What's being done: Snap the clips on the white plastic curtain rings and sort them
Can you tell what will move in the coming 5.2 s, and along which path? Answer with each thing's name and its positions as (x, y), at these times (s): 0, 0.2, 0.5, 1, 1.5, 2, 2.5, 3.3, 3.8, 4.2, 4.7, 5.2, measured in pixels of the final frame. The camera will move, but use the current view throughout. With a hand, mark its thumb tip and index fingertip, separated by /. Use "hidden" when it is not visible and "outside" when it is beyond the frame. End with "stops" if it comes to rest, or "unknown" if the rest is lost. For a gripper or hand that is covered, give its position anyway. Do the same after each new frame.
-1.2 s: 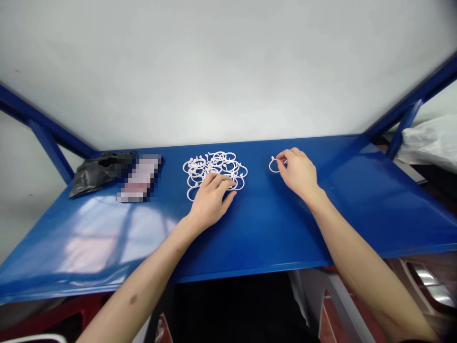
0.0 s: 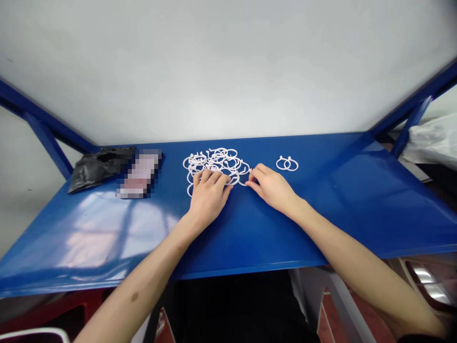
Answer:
white plastic curtain ring: (244, 178) (250, 170) (245, 174) (253, 171) (246, 180) (236, 192) (273, 163) stops
white plastic curtain ring: hidden hidden hidden hidden hidden hidden hidden (239, 179) (233, 192) (243, 174) (276, 165) (277, 169)
white plastic curtain ring: hidden hidden hidden hidden hidden hidden hidden hidden hidden hidden (230, 187) (238, 178)
left hand: (229, 184)/(229, 184) (228, 184)/(227, 184) (233, 185)/(230, 178) (235, 185)/(237, 186) (232, 182)/(234, 175) (232, 188)/(236, 193) (233, 188)/(233, 183) (233, 181)/(232, 177) (229, 183)/(231, 187) (232, 182)/(234, 176) (235, 191)/(231, 195) (236, 185)/(236, 181)
right hand: (248, 182)/(250, 182) (253, 174)/(252, 173) (249, 176)/(249, 172) (256, 166)/(256, 169) (249, 173)/(249, 173) (243, 193)/(240, 199) (274, 157)/(271, 158) (243, 182)/(242, 174) (239, 195)/(236, 194) (252, 175)/(246, 170) (270, 161)/(268, 160) (243, 183)/(243, 186)

